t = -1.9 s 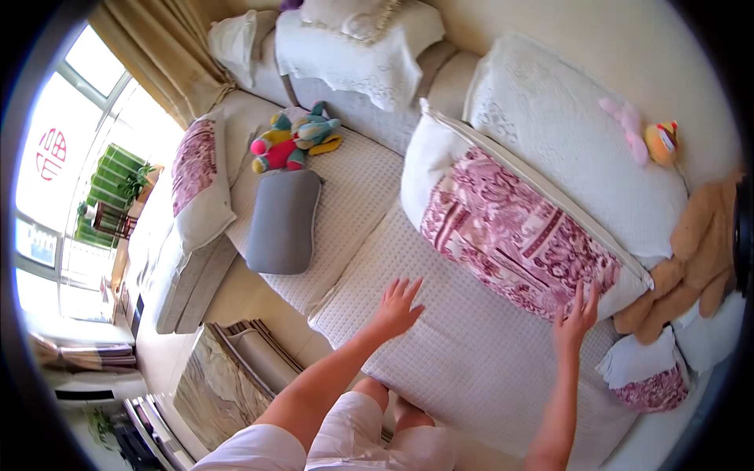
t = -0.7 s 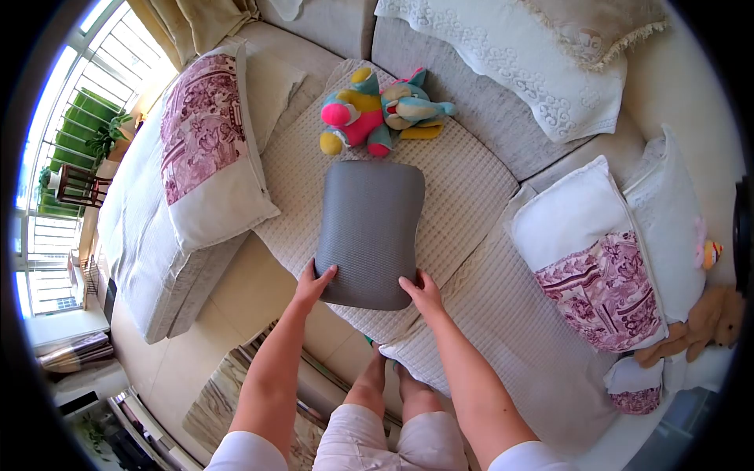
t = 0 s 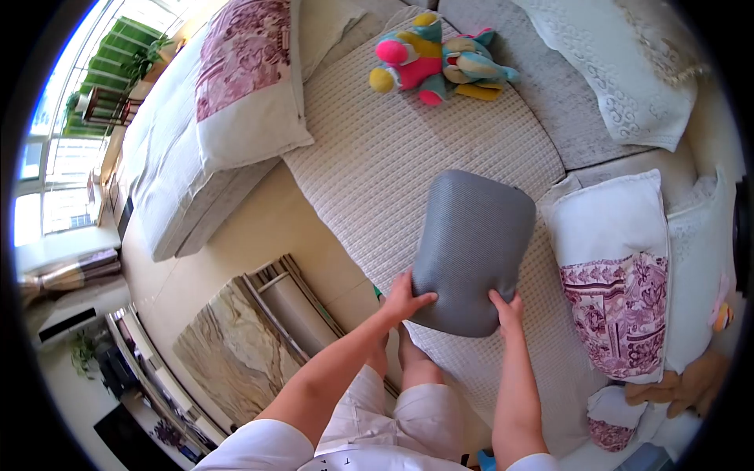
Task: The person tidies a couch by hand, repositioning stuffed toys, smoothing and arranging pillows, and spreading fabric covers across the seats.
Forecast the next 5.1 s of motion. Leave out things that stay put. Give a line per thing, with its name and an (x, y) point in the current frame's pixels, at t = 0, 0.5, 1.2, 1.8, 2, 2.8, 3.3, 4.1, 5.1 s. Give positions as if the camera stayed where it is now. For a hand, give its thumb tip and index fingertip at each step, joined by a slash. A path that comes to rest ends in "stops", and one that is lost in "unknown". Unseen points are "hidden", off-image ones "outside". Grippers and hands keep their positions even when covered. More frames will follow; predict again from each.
gray foam pillow: (471, 251) (512, 303) (509, 304) (518, 304) stops
colorful plush elephant: (442, 61) (442, 61) (442, 61) (435, 61) (438, 69) (445, 153) (462, 178) (537, 174) (612, 165)
left hand: (433, 297)/(416, 267) (473, 352)/(467, 320) (403, 246)/(394, 233) (396, 48)/(378, 38) (401, 47)/(386, 46) (364, 156)/(386, 175) (388, 226)/(407, 219) (553, 138)/(548, 133) (652, 113)/(639, 108)
right hand: (490, 292)/(498, 282) (529, 340)/(533, 334) (527, 339)/(536, 328) (420, 277)/(429, 264) (392, 263)/(397, 253) (461, 209)/(446, 210) (459, 248)/(491, 230) (536, 279)/(576, 256) (662, 228)/(683, 241)

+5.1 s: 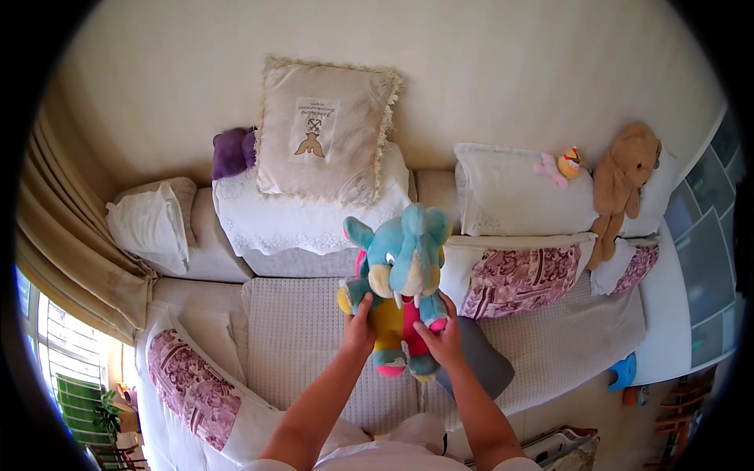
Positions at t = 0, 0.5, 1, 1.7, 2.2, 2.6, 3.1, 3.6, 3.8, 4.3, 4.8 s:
colorful plush elephant: (398, 290) (433, 230) (442, 165) (432, 160) (430, 159) (431, 152) (431, 154) (433, 152) stops
left hand: (370, 297)/(368, 287) (408, 245)/(404, 242) (429, 191)/(417, 171) (417, 177)/(410, 164) (417, 173)/(411, 170) (414, 172)/(406, 160) (408, 168)/(398, 160) (411, 172)/(391, 162) (411, 180)/(392, 165) (421, 220)/(415, 200) (426, 201)/(414, 189)
right hand: (419, 324)/(443, 295) (456, 259)/(472, 241) (459, 188)/(476, 174) (446, 178)/(462, 162) (448, 174)/(459, 155) (451, 172)/(462, 154) (451, 173)/(467, 156) (459, 183)/(478, 162) (454, 202)/(461, 178) (443, 220)/(453, 200) (453, 202)/(456, 191)

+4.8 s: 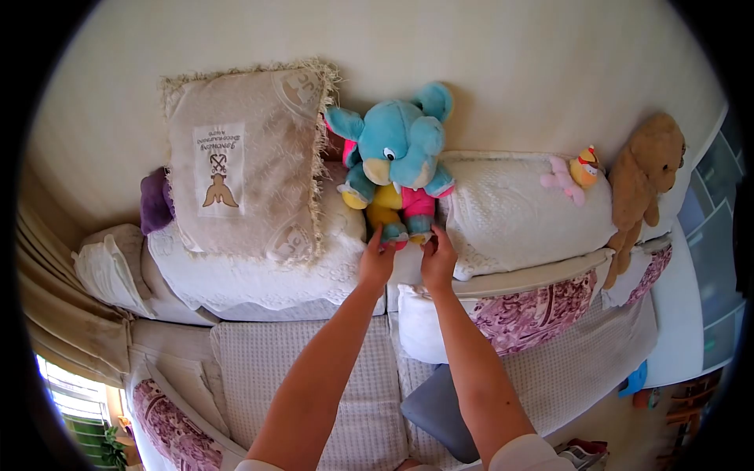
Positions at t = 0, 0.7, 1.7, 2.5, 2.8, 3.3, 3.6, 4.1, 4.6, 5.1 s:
white pillow with purple floral panel: (179, 422) (179, 422) (179, 422) (181, 434) (183, 432) (169, 433) stops
white waffle-weave seat cover: (330, 391) (330, 391) (330, 391) (330, 391) (330, 391) (330, 391) (330, 391) (330, 391) (319, 408) (326, 428)
left hand: (393, 244)/(377, 226) (391, 236)/(380, 214) (342, 458)/(334, 450) (193, 466)/(186, 468) (193, 468)/(196, 469) (155, 463)/(161, 465) (195, 452)/(184, 450) (282, 426)/(276, 414) (268, 405)/(261, 391) (251, 403)/(251, 391)
right hand: (431, 242)/(433, 227) (424, 266)/(431, 239) (404, 442)/(400, 440) (237, 462)/(238, 452) (221, 462)/(220, 443) outside/(199, 469) (246, 434)/(248, 425) (318, 335)/(316, 330) (320, 371)/(318, 367) (345, 410)/(341, 405)

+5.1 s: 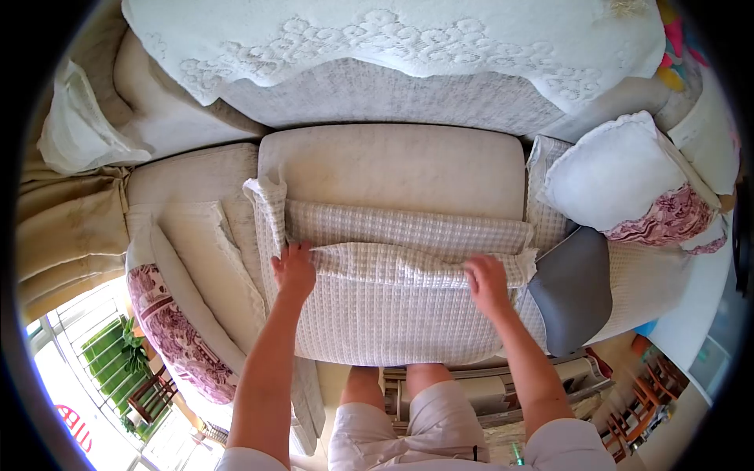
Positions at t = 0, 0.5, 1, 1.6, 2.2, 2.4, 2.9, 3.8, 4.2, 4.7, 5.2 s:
white waffle-weave seat cover: (395, 283) (388, 277) (381, 287) (384, 292) (351, 379) (330, 451) outside outside hidden outside (329, 326)
left hand: (307, 263)/(306, 241) (280, 275)/(283, 266) (262, 348)/(265, 338) (283, 323)/(277, 300) (114, 363)/(107, 352) (102, 434)/(94, 426) unknown
right hand: (468, 276)/(467, 268) (470, 309)/(474, 300) (482, 363)/(479, 353) (499, 357)/(498, 346) (610, 434)/(628, 430) unknown

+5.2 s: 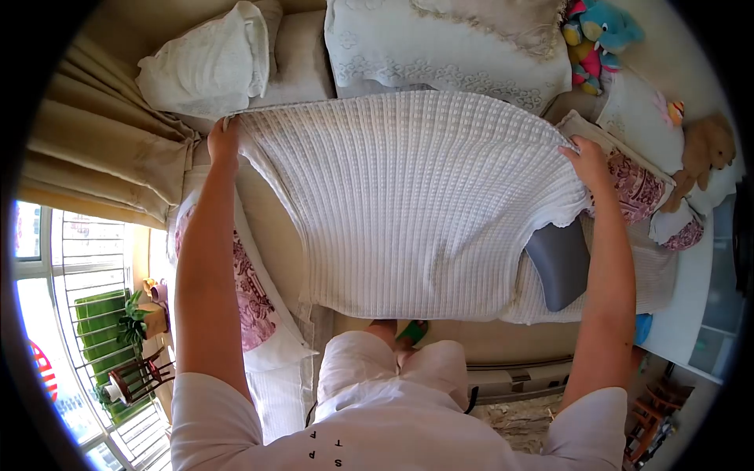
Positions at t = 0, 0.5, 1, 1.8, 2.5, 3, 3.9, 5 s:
white waffle-weave seat cover: (406, 206) (411, 184) (419, 185) (423, 214) (415, 224) (415, 224) (417, 205) (417, 201)
left hand: (236, 115)/(235, 118) (277, 81)/(274, 85) (300, 63)/(299, 65) (286, 197)/(293, 187) (296, 187)/(295, 187) (305, 163)/(301, 165) (330, 151)/(333, 147) (381, 155)/(387, 141)
right hand: (561, 148)/(572, 144) (549, 130)/(557, 126) (546, 121)/(555, 119) (520, 217)/(516, 214) (532, 205)/(531, 203) (527, 187)/(529, 186) (511, 171)/(508, 166) (484, 163)/(488, 149)

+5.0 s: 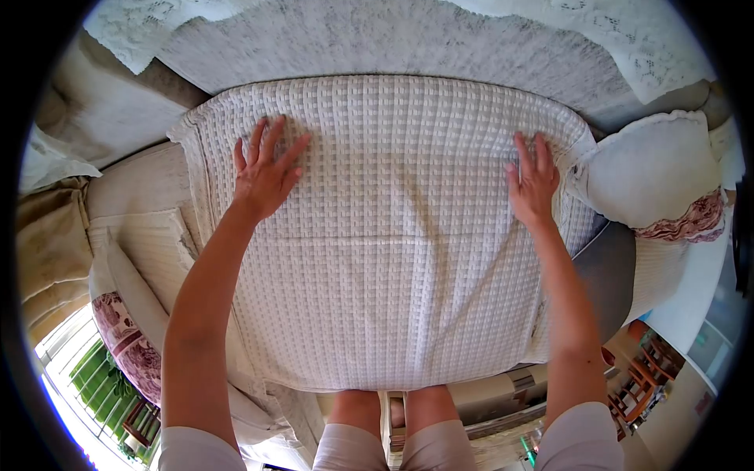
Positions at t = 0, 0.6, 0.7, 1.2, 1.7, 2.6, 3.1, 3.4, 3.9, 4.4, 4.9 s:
white pillow with purple floral panel: (132, 344) (132, 344) (132, 344) (132, 344) (132, 344) (132, 344) (132, 344) (132, 344) (132, 344) (132, 344) (157, 373)
white waffle-weave seat cover: (383, 235) (393, 234) (397, 234) (408, 238) (418, 243) (396, 256) (359, 263) (336, 276) (316, 285) (323, 280) (314, 289)
left hand: (297, 166)/(304, 135) (368, 148)/(373, 115) (399, 148)/(403, 116) (388, 216)/(380, 184) (404, 297)/(387, 265) (375, 330)/(358, 302) (323, 370)/(292, 356) (252, 374)/(232, 365) (257, 382)/(254, 375) (258, 385)/(255, 380) (203, 417)/(179, 417)
right hand: (513, 161)/(521, 134) (462, 155)/(462, 126) (444, 141)/(445, 113) (544, 265)/(551, 250) (525, 334)/(528, 331) (516, 359)/(524, 352) (443, 354)/(447, 329) (373, 376)/(354, 355) (350, 375)/(337, 350) (351, 370)/(342, 344) (338, 374)/(340, 349)

